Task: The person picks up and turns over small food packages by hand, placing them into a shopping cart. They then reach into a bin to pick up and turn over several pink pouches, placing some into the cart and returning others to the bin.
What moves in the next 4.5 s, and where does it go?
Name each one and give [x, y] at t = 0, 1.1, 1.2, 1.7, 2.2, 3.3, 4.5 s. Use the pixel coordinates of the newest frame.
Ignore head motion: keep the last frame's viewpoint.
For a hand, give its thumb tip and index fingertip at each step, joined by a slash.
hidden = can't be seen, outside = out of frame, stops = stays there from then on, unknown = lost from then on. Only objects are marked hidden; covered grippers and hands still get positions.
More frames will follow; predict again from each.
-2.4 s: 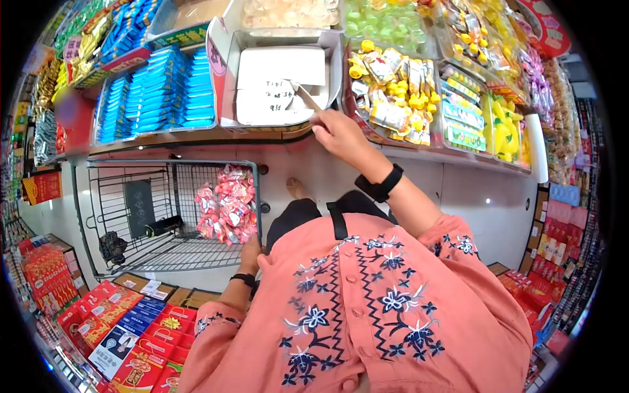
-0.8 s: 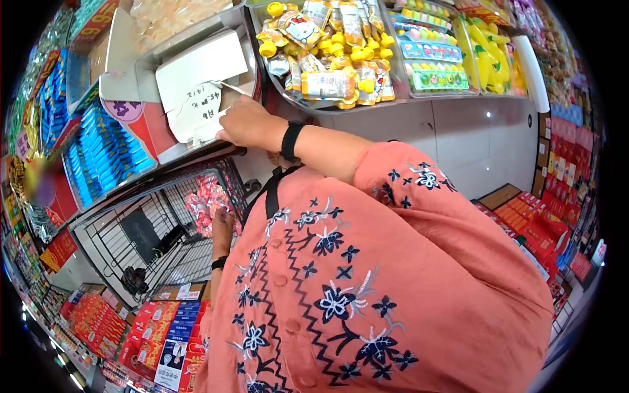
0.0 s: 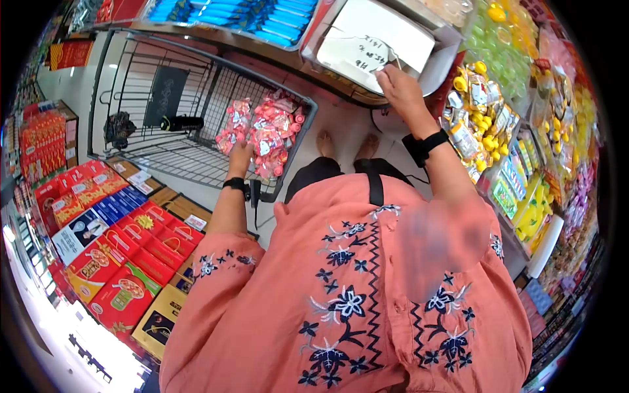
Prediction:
pink Hello Kitty spouted pouch: hidden hidden [239, 117] [332, 62] [397, 40] [377, 21] [381, 12]
white cardboard with handwriting: [374, 47] [376, 47] [375, 47] [378, 47] [383, 51] [390, 47] [383, 42]
left hand: [253, 144]/[247, 144] [257, 129]/[254, 133] [246, 126]/[245, 129] [318, 39]/[321, 40] [392, 24]/[391, 27] [372, 24]/[372, 26] [470, 98]/[471, 77]
right hand: [379, 72]/[384, 78] [381, 73]/[385, 79] [381, 73]/[385, 79] [393, 69]/[393, 69] [423, 78]/[423, 75] [424, 79]/[424, 78] [486, 155]/[485, 153]

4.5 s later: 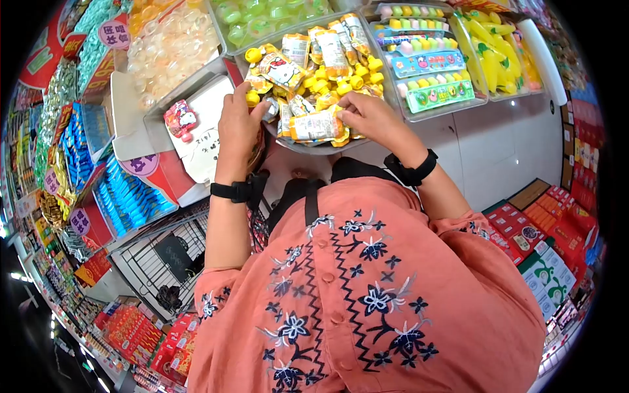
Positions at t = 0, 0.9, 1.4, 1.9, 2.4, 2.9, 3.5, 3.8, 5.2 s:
pink Hello Kitty spouted pouch: [180, 119] [180, 119] [180, 119] [180, 119] [180, 119] [180, 119] [180, 119] [176, 121] [149, 173]
yellow Hello Kitty spouted pouch: [281, 71] [281, 71] [275, 66] [269, 73] [264, 77] [272, 73] [275, 66] stops
white cardboard with handwriting: [206, 133] [206, 133] [206, 133] [206, 133] [206, 133] [206, 133] [206, 133] [213, 128] [202, 150]
left hand: [265, 103]/[247, 86] [255, 76]/[243, 74] [266, 96]/[244, 81] [263, 94]/[247, 83] [263, 96]/[247, 84] [259, 97]/[248, 87] [228, 122]/[213, 113] [203, 127]/[188, 116] [218, 231]/[216, 230]
right hand: [342, 113]/[346, 107] [329, 88]/[327, 78] [294, 68]/[297, 62] [283, 78]/[279, 78] [278, 100]/[274, 76] [294, 88]/[291, 69] [289, 87]/[285, 74] [226, 153]/[221, 148] [217, 148]/[221, 143]

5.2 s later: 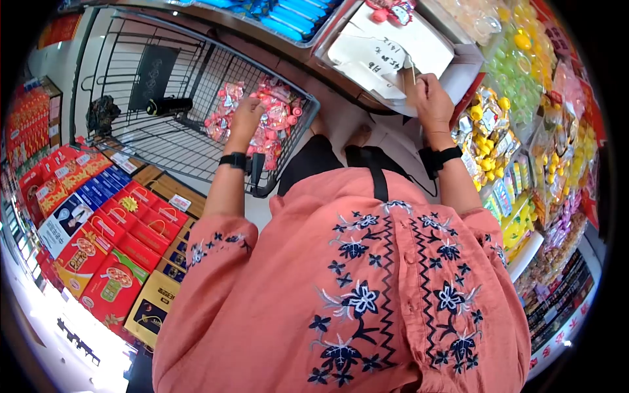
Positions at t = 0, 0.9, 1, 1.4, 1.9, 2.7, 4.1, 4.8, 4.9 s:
pink Hello Kitty spouted pouch: hidden hidden [244, 105] [250, 109] [258, 82] [274, 67] [337, 86] [423, 24] [419, 21]
left hand: [262, 104]/[257, 100] [261, 110]/[257, 100] [252, 109]/[247, 99] [222, 94]/[234, 79] [220, 80]/[238, 68] [250, 80]/[262, 68] [306, 54]/[314, 54] [414, 29]/[409, 28] [411, 30]/[406, 29]
right hand: [420, 81]/[420, 80] [421, 81]/[421, 80] [420, 76]/[418, 73] [264, 94]/[266, 71] [274, 79]/[273, 66] [300, 65]/[294, 53] [374, 63]/[356, 61] [443, 31]/[439, 23] [439, 27]/[437, 20]

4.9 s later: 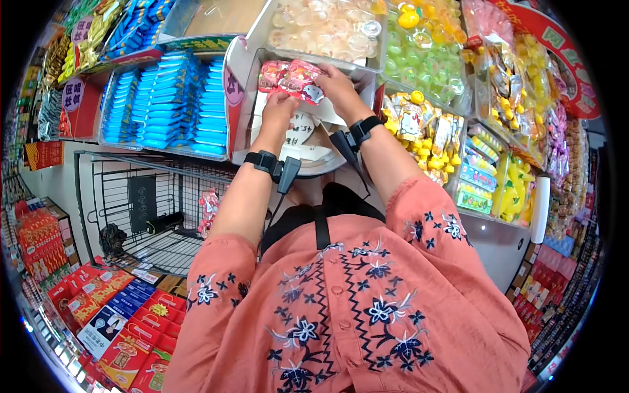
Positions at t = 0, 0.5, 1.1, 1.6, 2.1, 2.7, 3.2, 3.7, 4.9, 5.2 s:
left hand: [294, 97]/[292, 97] [302, 99]/[298, 98] [282, 96]/[271, 98] [277, 95]/[272, 101] [214, 163]/[219, 161] [234, 207]/[225, 203] [240, 205]/[231, 202] [230, 199]/[222, 196] [190, 192]/[195, 174] [193, 192]/[200, 178]
right hand: [314, 77]/[315, 68] [313, 85]/[314, 75] [313, 89]/[312, 77] [304, 94]/[306, 80] [305, 98]/[306, 86] [238, 189]/[236, 187] [256, 185]/[257, 182] [254, 188]/[255, 186] [246, 197]/[244, 184] [245, 190]/[244, 178]

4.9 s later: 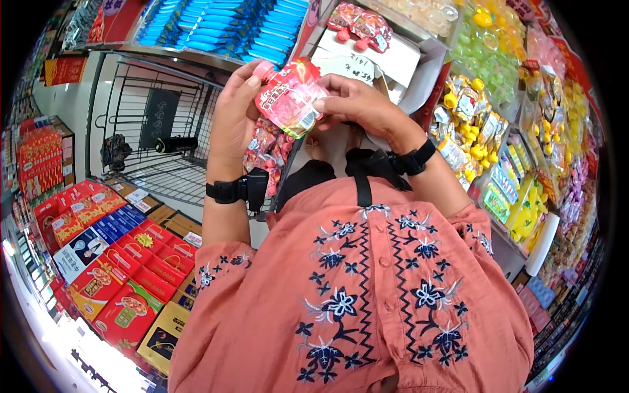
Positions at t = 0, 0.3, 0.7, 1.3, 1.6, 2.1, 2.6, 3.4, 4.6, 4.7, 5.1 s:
pink Hello Kitty spouted pouch: [292, 98] [293, 90] [284, 87] [319, 76] [333, 86] [348, 58] [375, 55] [396, 45] stops
left hand: [252, 75]/[261, 62] [253, 79]/[263, 71] [250, 80]/[256, 82] [285, 54]/[288, 45] [318, 57]/[319, 57] [326, 48]/[327, 51] [363, 61]/[360, 60] [384, 48]/[375, 37] [228, 125]/[231, 128] [237, 140]/[238, 142] [254, 160]/[252, 157]
right hand: [317, 100]/[310, 92] [315, 94]/[311, 88] [306, 88]/[306, 76] [335, 51]/[301, 77] [357, 53]/[315, 81] [386, 52]/[364, 60] [396, 53]/[391, 54] [404, 52]/[414, 48] [316, 73]/[309, 75] [295, 93]/[291, 95] [283, 111]/[285, 113]

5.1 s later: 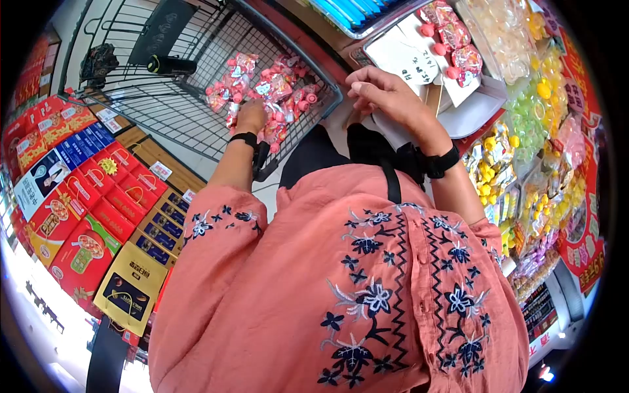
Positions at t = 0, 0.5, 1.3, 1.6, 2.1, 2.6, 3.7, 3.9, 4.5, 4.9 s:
pink Hello Kitty spouted pouch: hidden [263, 112] [305, 76] [320, 79] [330, 54] [342, 51] [363, 51] [364, 48] [370, 49] [391, 51]
left hand: [263, 108]/[261, 103] [255, 109]/[256, 106] [269, 57]/[287, 54] [294, 60]/[306, 53] [293, 51]/[308, 49] [296, 68]/[303, 79] [309, 66]/[314, 83] [309, 64]/[314, 82] [315, 65]/[320, 83] [337, 62]/[339, 82]
right hand: [356, 85]/[349, 85] [345, 83]/[339, 84] [337, 61]/[333, 65] [360, 64]/[351, 67] [362, 78]/[360, 82] [377, 79]/[371, 84] [396, 80]/[388, 87] [396, 78]/[388, 85] [405, 80]/[395, 85] [424, 86]/[411, 88]

